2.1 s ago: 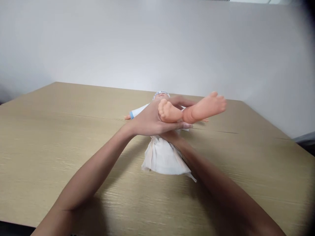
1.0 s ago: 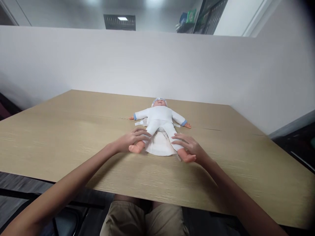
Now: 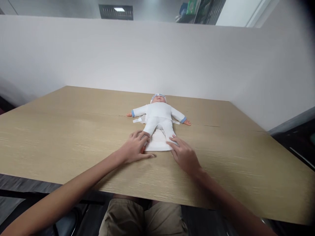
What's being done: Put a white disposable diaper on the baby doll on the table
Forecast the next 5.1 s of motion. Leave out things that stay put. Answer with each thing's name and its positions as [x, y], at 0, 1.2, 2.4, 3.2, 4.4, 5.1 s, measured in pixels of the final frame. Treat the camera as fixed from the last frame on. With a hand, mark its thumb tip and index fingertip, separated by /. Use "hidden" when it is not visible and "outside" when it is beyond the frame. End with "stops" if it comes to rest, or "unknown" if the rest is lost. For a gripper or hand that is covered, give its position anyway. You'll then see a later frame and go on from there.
white disposable diaper: [158, 140] [158, 131] [160, 135] [157, 131] [156, 134] [157, 131]
left hand: [152, 154]/[150, 144] [153, 115]/[151, 122] [174, 132]/[172, 122] [139, 128]/[134, 127] [152, 114]/[150, 116] [153, 141]/[151, 146]
right hand: [173, 147]/[166, 143] [169, 118]/[167, 122] [178, 122]/[181, 130] [167, 123]/[162, 122] [153, 117]/[151, 113] [157, 149]/[158, 145]

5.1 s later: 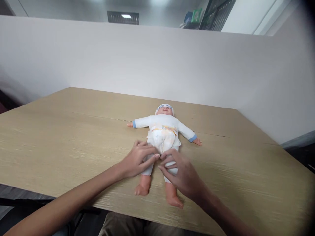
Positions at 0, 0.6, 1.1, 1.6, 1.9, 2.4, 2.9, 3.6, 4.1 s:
baby doll in white outfit: [163, 130] [163, 130] [163, 130] [163, 130] [163, 130] [163, 130] [163, 130] [163, 131] [170, 146]
white disposable diaper: [162, 140] [163, 141] [163, 140] [163, 141] [163, 142] [163, 142] [163, 142] [163, 142] [171, 162]
left hand: [158, 153]/[155, 157] [160, 152]/[152, 154] [158, 150]/[155, 153] [157, 148]/[150, 142] [159, 150]/[156, 148] [158, 147]/[157, 146] [158, 146]/[156, 146] [145, 130]/[143, 121] [147, 137]/[143, 131]
right hand: [163, 162]/[163, 157] [165, 154]/[167, 159] [165, 157]/[165, 155] [170, 150]/[174, 149] [167, 152]/[168, 152] [170, 150]/[173, 153] [171, 150]/[172, 154] [187, 138]/[190, 130] [185, 135]/[179, 127]

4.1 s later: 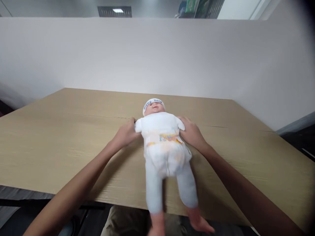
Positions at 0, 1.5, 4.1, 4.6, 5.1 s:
baby doll in white outfit: [165, 140] outside outside stops
white disposable diaper: [167, 155] outside outside outside outside
left hand: [143, 132]/[138, 127] outside outside outside outside
right hand: [179, 128]/[174, 121] outside [171, 231]/[180, 211] unknown

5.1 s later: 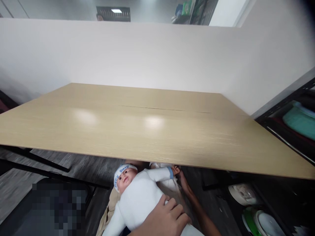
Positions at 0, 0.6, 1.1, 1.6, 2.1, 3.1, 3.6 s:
baby doll in white outfit: [142, 202] [140, 203] [132, 210] [150, 218] [167, 171] [165, 153] [161, 125]
left hand: [186, 224]/[184, 218] [185, 231]/[183, 225] outside unknown
right hand: [174, 162]/[175, 157] [158, 183]/[150, 169] [142, 186]/[139, 178] [168, 181]/[162, 162] [186, 148]/[184, 139] [188, 147]/[192, 144] [180, 125]/[185, 124]

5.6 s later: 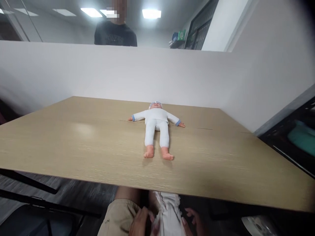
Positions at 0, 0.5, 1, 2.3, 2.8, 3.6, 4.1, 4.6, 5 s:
baby doll in white outfit: [157, 120] [157, 120] [157, 120] [157, 120] [157, 120] [157, 113] [153, 106] [152, 104] [155, 109]
white disposable diaper: [168, 213] outside [173, 230] [159, 209] [154, 189] [155, 171] [156, 152] [156, 137] [156, 139]
left hand: [159, 223]/[153, 221] [166, 226]/[167, 228] outside [141, 230]/[145, 213] [147, 149]/[166, 143] [172, 128]/[177, 123] [168, 108]/[171, 103] [167, 110]/[169, 104] [167, 127]/[171, 118]

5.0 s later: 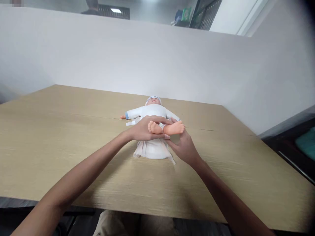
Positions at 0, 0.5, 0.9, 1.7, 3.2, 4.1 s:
baby doll in white outfit: [154, 115] [154, 124] stops
white disposable diaper: [154, 147] [154, 147] [154, 147] [154, 141] [154, 138] [153, 143]
left hand: [170, 138]/[174, 125] [132, 151]/[144, 147] [126, 149]/[145, 149] [144, 143]/[145, 142] [141, 112]/[142, 116] [170, 139]/[169, 129]
right hand: [164, 135]/[168, 120] [177, 152]/[166, 150] [176, 152]/[165, 151] [170, 146]/[164, 145] [174, 133]/[175, 132] [175, 140]/[180, 146]

